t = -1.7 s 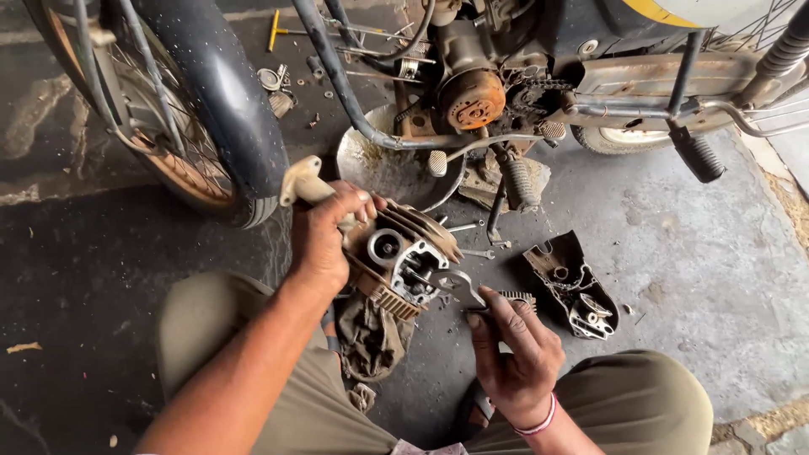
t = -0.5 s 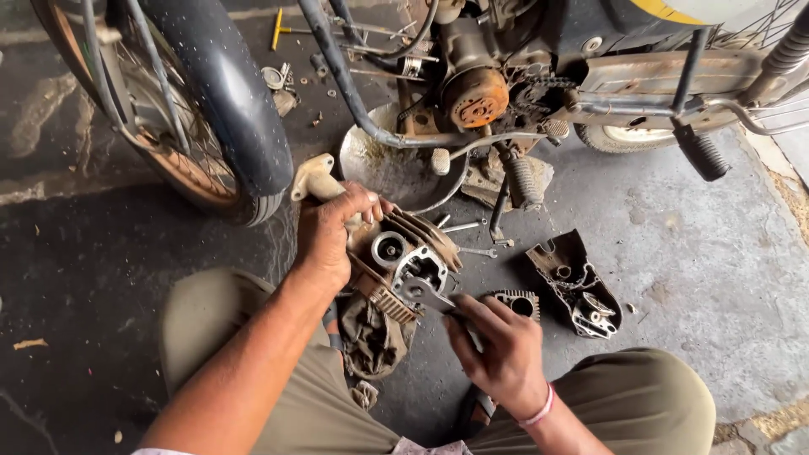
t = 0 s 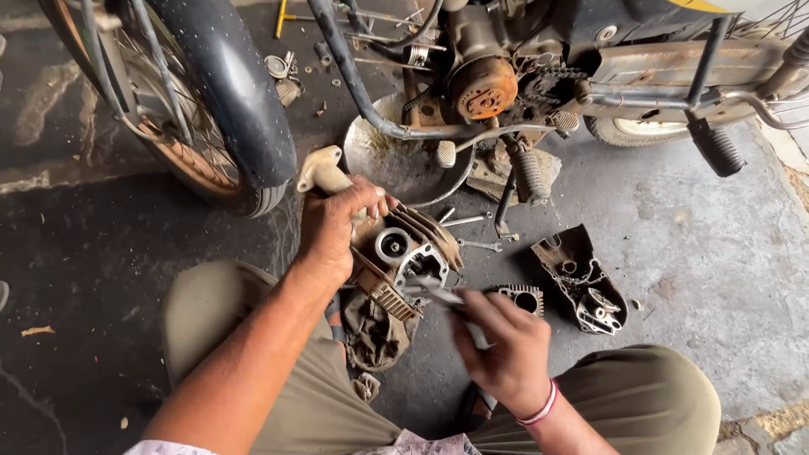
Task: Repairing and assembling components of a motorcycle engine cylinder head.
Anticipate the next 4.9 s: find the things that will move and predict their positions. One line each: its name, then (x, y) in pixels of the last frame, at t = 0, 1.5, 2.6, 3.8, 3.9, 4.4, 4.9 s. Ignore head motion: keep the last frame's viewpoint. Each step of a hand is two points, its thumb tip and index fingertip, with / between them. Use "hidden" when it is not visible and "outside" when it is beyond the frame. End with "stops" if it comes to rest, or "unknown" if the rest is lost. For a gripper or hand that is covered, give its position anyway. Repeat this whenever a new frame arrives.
finned cylinder head with intake pipe: (399, 255) (398, 258) (398, 265) (401, 222) (387, 217) (389, 234) (394, 234)
flat steel ring spanner: (442, 297) (461, 305) (432, 311) (539, 272) (536, 273) (505, 284) (506, 283)
left hand: (372, 199)/(367, 214) (368, 195)/(364, 210) (370, 202)/(366, 215) (329, 203)/(334, 220) (321, 182)/(324, 196) (304, 166)/(311, 190) (304, 172)/(312, 195)
right hand: (458, 316)/(462, 290) (464, 332)/(467, 300) (452, 320)/(449, 301) (518, 280)/(520, 292) (512, 286)/(512, 299) (484, 295)/(465, 278) (485, 289)/(467, 276)

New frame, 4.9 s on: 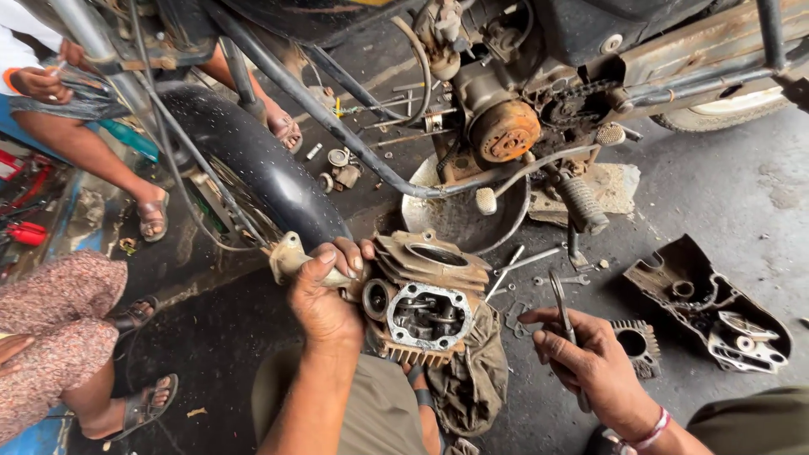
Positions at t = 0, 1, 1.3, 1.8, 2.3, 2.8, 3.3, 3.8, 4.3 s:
finned cylinder head with intake pipe: (415, 297) (434, 307) (440, 315) (436, 321) (433, 322) (431, 321) (429, 317) (424, 305) (459, 278)
flat steel ring spanner: (566, 326) (540, 381) (518, 369) (486, 406) (495, 417) (497, 407) (485, 414) (522, 363) (488, 406)
left hand: (323, 260)/(337, 275) (391, 254)/(391, 265) (409, 263)/(409, 270) (411, 260)/(407, 269) (409, 259)/(403, 270) (404, 259)/(398, 271) (399, 257)/(394, 269) (406, 271)/(403, 277) (471, 303)/(461, 301)
right hand: (540, 336)/(522, 322) (496, 370)/(497, 354) (482, 365)/(469, 350) (496, 405)/(453, 356) (506, 416)/(464, 376) (497, 410)/(470, 368) (503, 418)/(462, 358) (511, 370)/(510, 353) (474, 354)/(467, 355)

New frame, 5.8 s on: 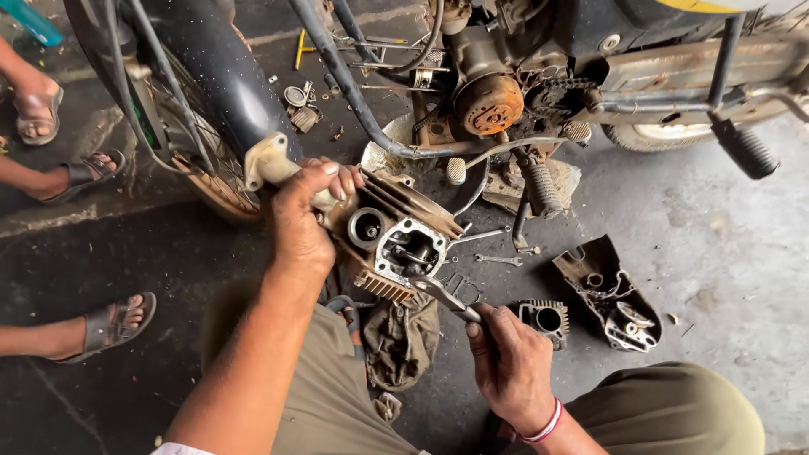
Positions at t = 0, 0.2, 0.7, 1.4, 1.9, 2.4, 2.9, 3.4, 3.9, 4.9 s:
flat steel ring spanner: (453, 302) (468, 312) (456, 298) (463, 300) (451, 301) (448, 303) (448, 304) (473, 307) (464, 308) (464, 315)
left hand: (325, 171)/(327, 189) (328, 174)/(329, 192) (332, 173)/(334, 188) (334, 172)/(334, 188) (339, 173)/(335, 189) (339, 175)/(338, 190) (339, 179)/(337, 192) (345, 183)/(341, 195) (328, 172)/(329, 188) (330, 179)/(332, 194)

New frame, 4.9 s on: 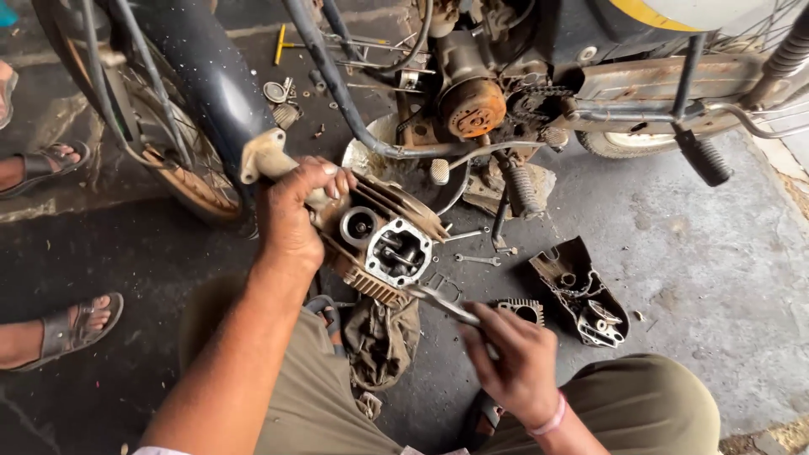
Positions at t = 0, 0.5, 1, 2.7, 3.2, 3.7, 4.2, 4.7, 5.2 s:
finned cylinder head with intake pipe: (382, 238) (385, 237) (386, 234) hidden (341, 269) (403, 298) (458, 326) (450, 324) (480, 314)
flat steel ring spanner: (453, 310) (464, 303) (452, 296) hidden (548, 358) stops

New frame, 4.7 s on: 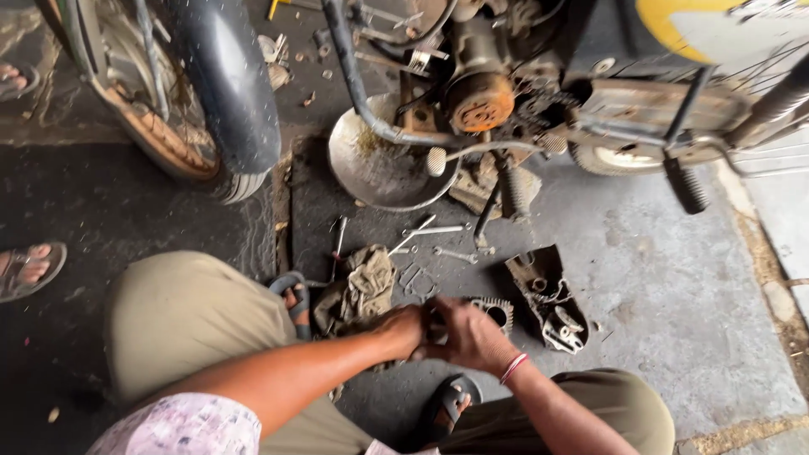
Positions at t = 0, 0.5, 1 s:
finned cylinder head with intake pipe: (431, 329) (459, 320) (464, 332)
left hand: (436, 345)/(434, 333) (452, 337)/(462, 314) (436, 234)/(467, 249)
right hand: (416, 360)/(429, 310) (441, 325)/(458, 312) (476, 339)/(500, 324)

